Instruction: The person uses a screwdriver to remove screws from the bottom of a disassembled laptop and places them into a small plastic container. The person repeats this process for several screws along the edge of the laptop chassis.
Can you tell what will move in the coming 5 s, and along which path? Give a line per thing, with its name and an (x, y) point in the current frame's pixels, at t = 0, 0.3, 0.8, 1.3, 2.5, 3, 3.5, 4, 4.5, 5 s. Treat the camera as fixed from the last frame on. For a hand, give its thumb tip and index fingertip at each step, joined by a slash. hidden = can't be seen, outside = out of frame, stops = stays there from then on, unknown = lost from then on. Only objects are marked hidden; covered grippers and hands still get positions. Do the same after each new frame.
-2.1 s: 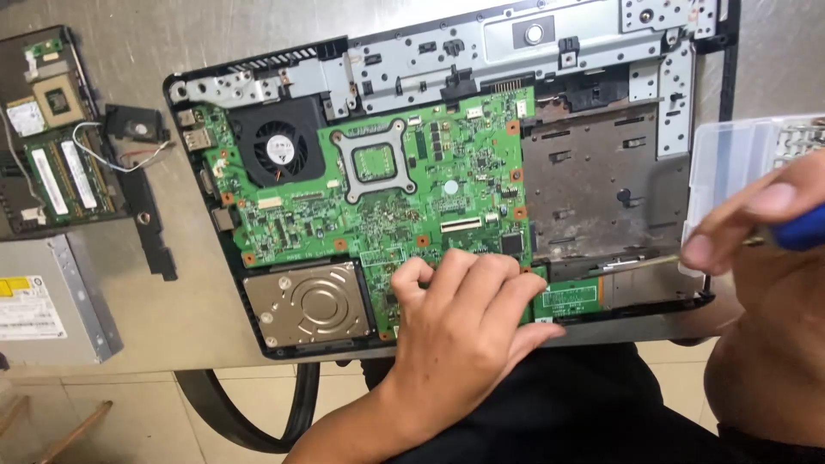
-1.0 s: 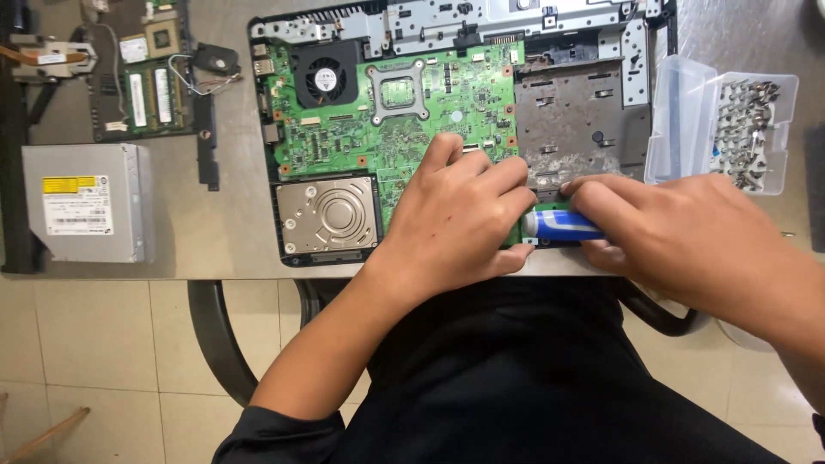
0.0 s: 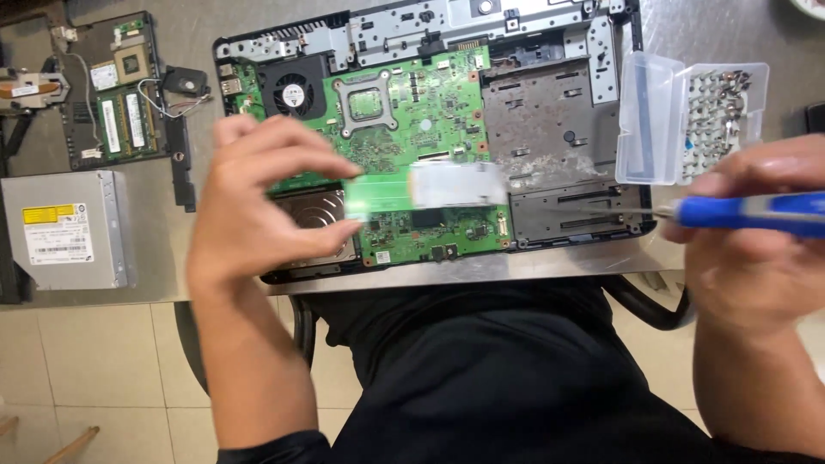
blue and grey screwdriver: (703, 211) (689, 217) (687, 219) (673, 215) (673, 207) (670, 198) (703, 189) (710, 185) (745, 177) (793, 180)
small green board with metal card slot: (425, 188) (396, 179) (396, 168) (396, 168) (396, 168) (404, 169) (413, 170) (421, 171) (440, 175) (558, 219)
left hand: (362, 225)/(353, 182) (342, 218)/(330, 179) (493, 282)/(516, 217) (502, 273)/(522, 212) (503, 262)/(506, 179) (502, 262)/(497, 191) (499, 267)/(495, 190) (433, 223)/(427, 134) (442, 201)/(442, 127) (555, 241)/(594, 161)
right hand: (756, 238)/(772, 171) (745, 231)/(759, 187) (737, 226)/(751, 195) (687, 211)/(715, 186) (690, 202)/(744, 183) (690, 190)/(732, 172) (746, 179)/(780, 162) (759, 179)/(777, 161) (805, 171)/(817, 157) outside

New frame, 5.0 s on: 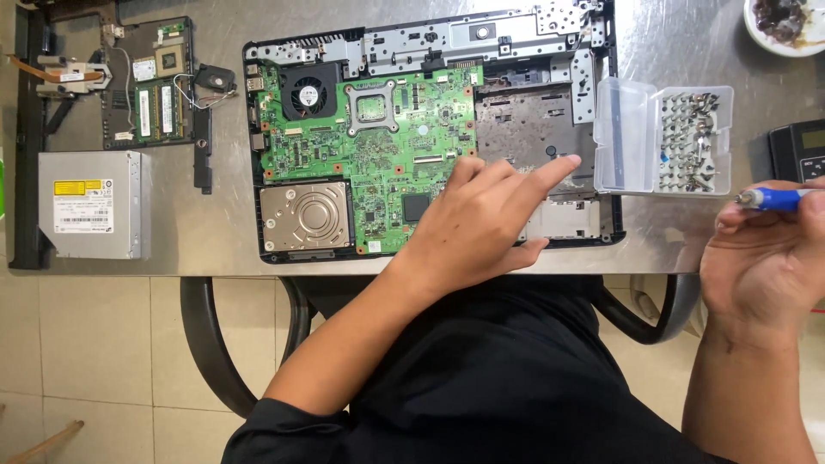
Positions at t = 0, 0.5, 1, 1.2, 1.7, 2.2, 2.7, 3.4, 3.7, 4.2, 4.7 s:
blue and grey screwdriver: (754, 198) (745, 194) (750, 191) (748, 190) (750, 189) (747, 188) (746, 190) (735, 193) (740, 194) stops
small green board with metal card slot: (539, 220) (528, 223) (536, 222) (542, 220) (552, 211) (558, 212) (553, 214) (538, 220) stops
left hand: (535, 240)/(566, 163) (510, 254)/(534, 169) (519, 230)/(545, 182) (530, 226)/(549, 194) (541, 214)/(540, 202) (541, 220)/(545, 197) (539, 222)/(560, 184) (475, 248)/(489, 190) (476, 244)/(490, 189) (487, 243)/(478, 214) (495, 250)/(491, 212)
right hand: (812, 199)/(810, 186) (801, 194)/(762, 194) (806, 188)/(802, 173) (809, 183)/(807, 173) (811, 184)/(812, 174) (809, 183)/(816, 172) (806, 187)/(811, 176) (770, 204)/(755, 193) (770, 193)/(751, 186) (800, 199)/(760, 193) (797, 193)/(774, 187)

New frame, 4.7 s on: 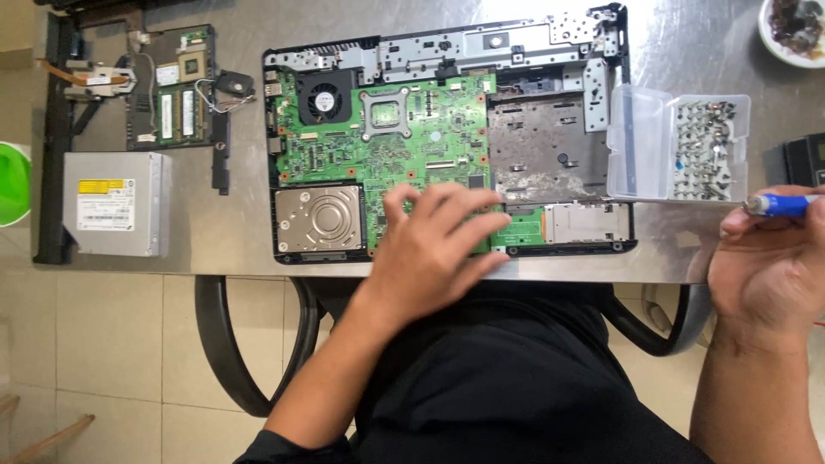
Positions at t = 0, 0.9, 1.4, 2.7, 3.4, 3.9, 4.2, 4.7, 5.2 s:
blue and grey screwdriver: (763, 205) (753, 198) (743, 202) (646, 238) (591, 215) (567, 230) (557, 227) (545, 214) (541, 203)
left hand: (510, 255)/(507, 217) (517, 259)/(527, 247) (518, 273)/(521, 246) (445, 237)/(443, 252) (498, 223)/(496, 220) (494, 225)/(501, 218) (495, 228)/(500, 219) (493, 228)/(498, 217) (492, 234)/(490, 224)
right hand: (819, 205)/(795, 198) (804, 202)/(764, 195) (797, 200)/(797, 183) (683, 247)/(734, 200) (571, 222)/(665, 168) (544, 241)/(610, 181) (532, 237)/(592, 165) (521, 230)/(585, 168) (558, 214)/(595, 144)

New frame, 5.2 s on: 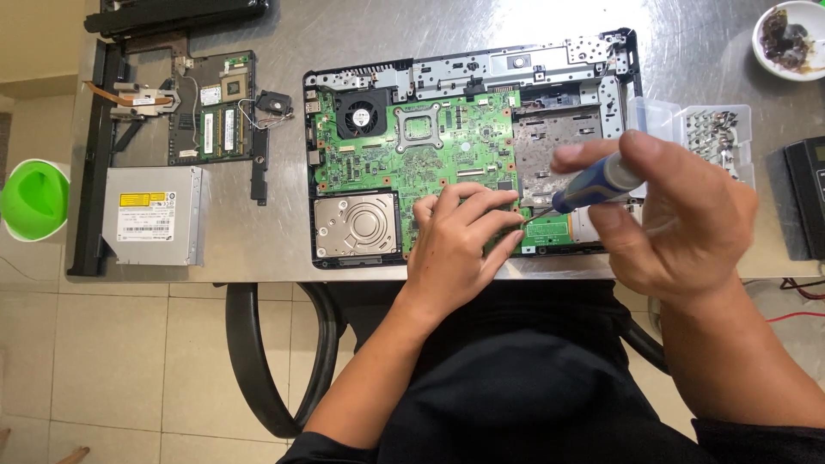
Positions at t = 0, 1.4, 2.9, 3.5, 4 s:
right hand: (596, 201)/(632, 136) (613, 172)/(622, 142) (637, 211)/(631, 155) (586, 218)/(652, 164) (602, 190)/(629, 181)

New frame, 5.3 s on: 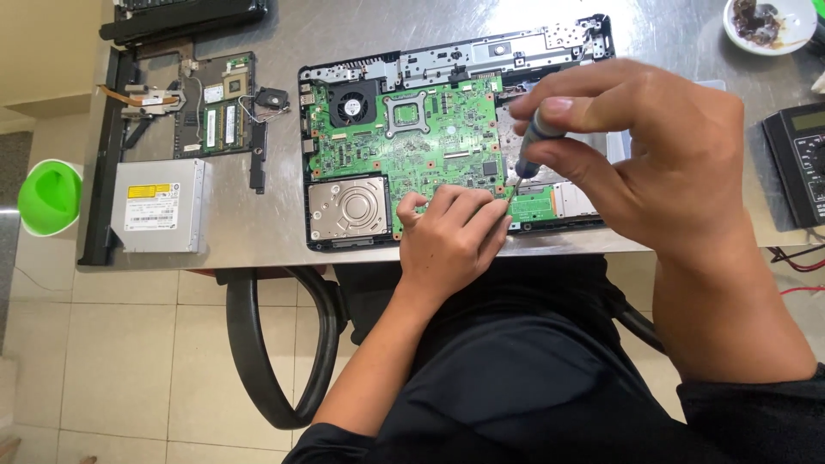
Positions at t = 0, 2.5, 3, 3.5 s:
blue and grey screwdriver: (532, 152) hidden hidden outside
left hand: (506, 209)/(501, 209) (608, 198)/(597, 171) (586, 159)/(628, 171) (614, 177)/(622, 172)

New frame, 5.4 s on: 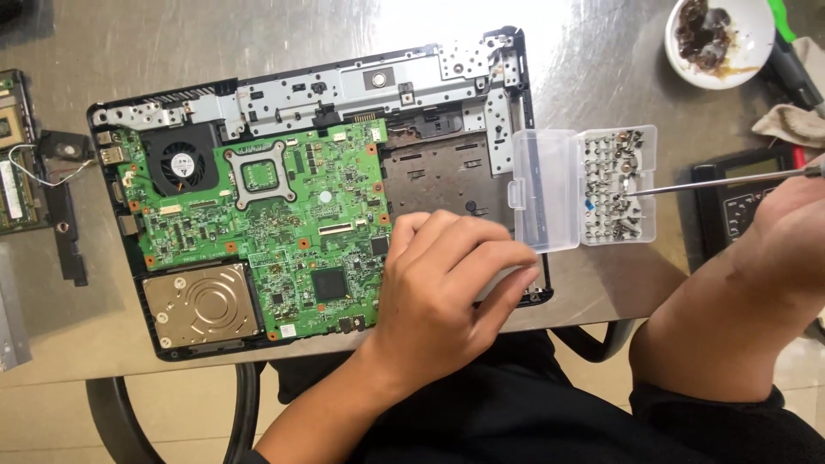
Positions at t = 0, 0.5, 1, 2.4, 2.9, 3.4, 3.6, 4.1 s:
blue and grey screwdriver: hidden hidden (798, 150) hidden hidden outside outside (816, 180)
left hand: (537, 263)/(528, 259) (637, 221)/(628, 216) (586, 197)/(567, 215) (598, 206)/(606, 202) (620, 208)/(631, 217) (634, 205)/(675, 179) (616, 226)/(628, 183) (599, 240)/(579, 240)

